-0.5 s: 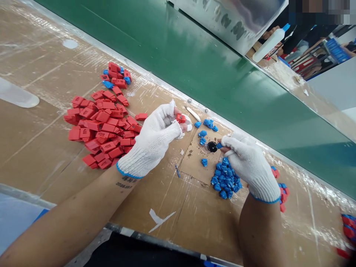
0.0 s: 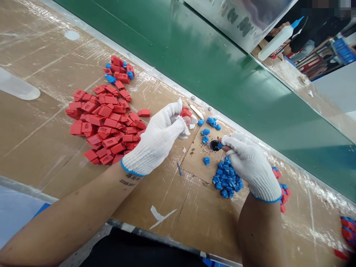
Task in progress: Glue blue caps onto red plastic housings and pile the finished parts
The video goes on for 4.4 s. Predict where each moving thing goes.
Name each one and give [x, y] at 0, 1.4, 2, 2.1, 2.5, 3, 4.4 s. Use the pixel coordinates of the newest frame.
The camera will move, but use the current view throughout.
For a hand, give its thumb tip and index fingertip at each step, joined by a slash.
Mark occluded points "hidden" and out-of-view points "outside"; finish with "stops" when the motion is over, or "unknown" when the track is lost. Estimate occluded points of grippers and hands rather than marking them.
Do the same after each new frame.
red plastic housing: [186, 113] [191, 123] [208, 147] [207, 149] [206, 156] [210, 162] hidden
blue plastic cap: [220, 145] [241, 145] [255, 157] [249, 157] [230, 157] [218, 163] hidden
red plastic housing: [144, 113] [144, 113] [144, 113] [144, 113] [144, 113] [144, 113] [159, 109]
left hand: [193, 117]/[187, 115] [199, 132]/[192, 122] [211, 153]/[210, 149] [210, 153]/[210, 152] [211, 157]/[207, 158] [202, 158]/[208, 163] [161, 113]/[154, 116]
right hand: [233, 150]/[223, 152] [246, 145]/[239, 146] [257, 155]/[255, 152] [248, 155]/[247, 153] [230, 157]/[223, 157] [222, 163]/[221, 172] [294, 167]/[287, 172]

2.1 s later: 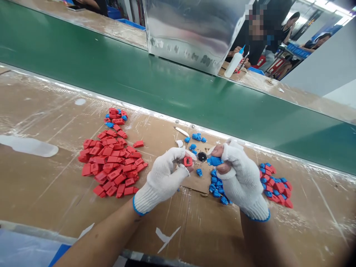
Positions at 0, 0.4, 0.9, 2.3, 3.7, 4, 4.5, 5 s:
red plastic housing: [188, 162] [188, 167] [189, 172] hidden hidden hidden hidden hidden
blue plastic cap: [215, 161] [200, 165] [195, 171] hidden hidden hidden hidden hidden
red plastic housing: [139, 144] [139, 144] [139, 144] [149, 139] [183, 153] stops
left hand: [191, 165]/[190, 164] [192, 168]/[189, 169] [186, 170]/[190, 173] [151, 141]/[146, 145] [183, 158]/[184, 150] [182, 158]/[183, 149] [183, 158]/[184, 147] [183, 158]/[186, 146]
right hand: [215, 159]/[210, 158] [200, 164]/[194, 165] [195, 170]/[194, 177] [273, 159]/[271, 165] [210, 158]/[211, 161] [208, 158]/[212, 161] [211, 155]/[208, 157] unknown

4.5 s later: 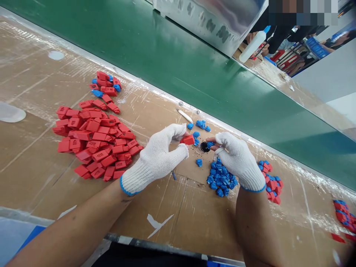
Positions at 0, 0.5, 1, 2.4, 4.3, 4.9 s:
red plastic housing: [187, 140] [186, 139] [188, 140] [214, 161] hidden hidden
blue plastic cap: [210, 145] [210, 145] [210, 146] [217, 158] hidden hidden
red plastic housing: hidden hidden hidden hidden [127, 129] [182, 147]
left hand: [186, 146]/[189, 134] [186, 146]/[190, 133] [187, 146]/[189, 132] [199, 163]/[208, 160] [140, 129]/[143, 121] [192, 153]/[171, 146]

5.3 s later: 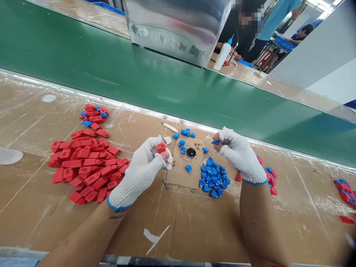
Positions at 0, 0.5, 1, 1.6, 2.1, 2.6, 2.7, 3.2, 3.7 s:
red plastic housing: [161, 149] [156, 144] [159, 146] [159, 145] [160, 146] [162, 148] [162, 148] [166, 150] [174, 159]
blue plastic cap: [216, 142] [194, 152] [193, 152] [195, 149] [195, 150] [195, 151] [194, 151] [201, 148] [204, 153]
left hand: [170, 151]/[163, 153] [163, 140]/[166, 143] [162, 141]/[165, 143] [165, 144]/[160, 143] [168, 148]/[161, 144] [167, 150]/[163, 145] [168, 151]/[163, 146] [172, 154]/[170, 146] [179, 164]/[175, 159]
right hand: [217, 146]/[216, 143] [200, 155]/[195, 155] [198, 153]/[194, 154] [202, 152]/[195, 150] [201, 153]/[193, 150] [203, 153]/[194, 151] [202, 153]/[195, 152] [205, 149]/[208, 149] [205, 154]/[223, 155]

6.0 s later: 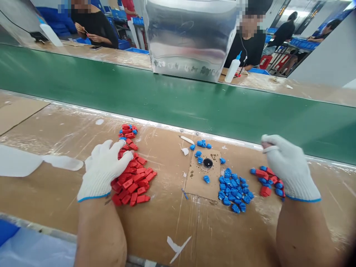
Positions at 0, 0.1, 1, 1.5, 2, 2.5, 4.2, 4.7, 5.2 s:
pile of red plastic housings: [131, 180] [131, 180] [132, 181] [131, 180] [137, 179] [140, 181] hidden hidden hidden
left hand: [129, 151]/[125, 144] [127, 147]/[123, 140] [134, 154]/[134, 143] outside [126, 174]/[127, 159] [114, 151]/[117, 144] unknown

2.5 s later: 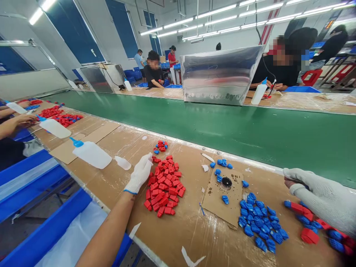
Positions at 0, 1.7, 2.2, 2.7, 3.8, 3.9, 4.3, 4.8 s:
blue plastic cap: hidden hidden hidden hidden hidden [239, 176] [231, 177] [226, 180]
pile of red plastic housings: [164, 187] hidden hidden hidden [171, 187] stops
right hand: [287, 182]/[282, 181] [307, 227]/[298, 216] outside outside [238, 177]/[243, 182] [236, 179]/[238, 182] [237, 180]/[235, 187] [235, 181]/[230, 187]

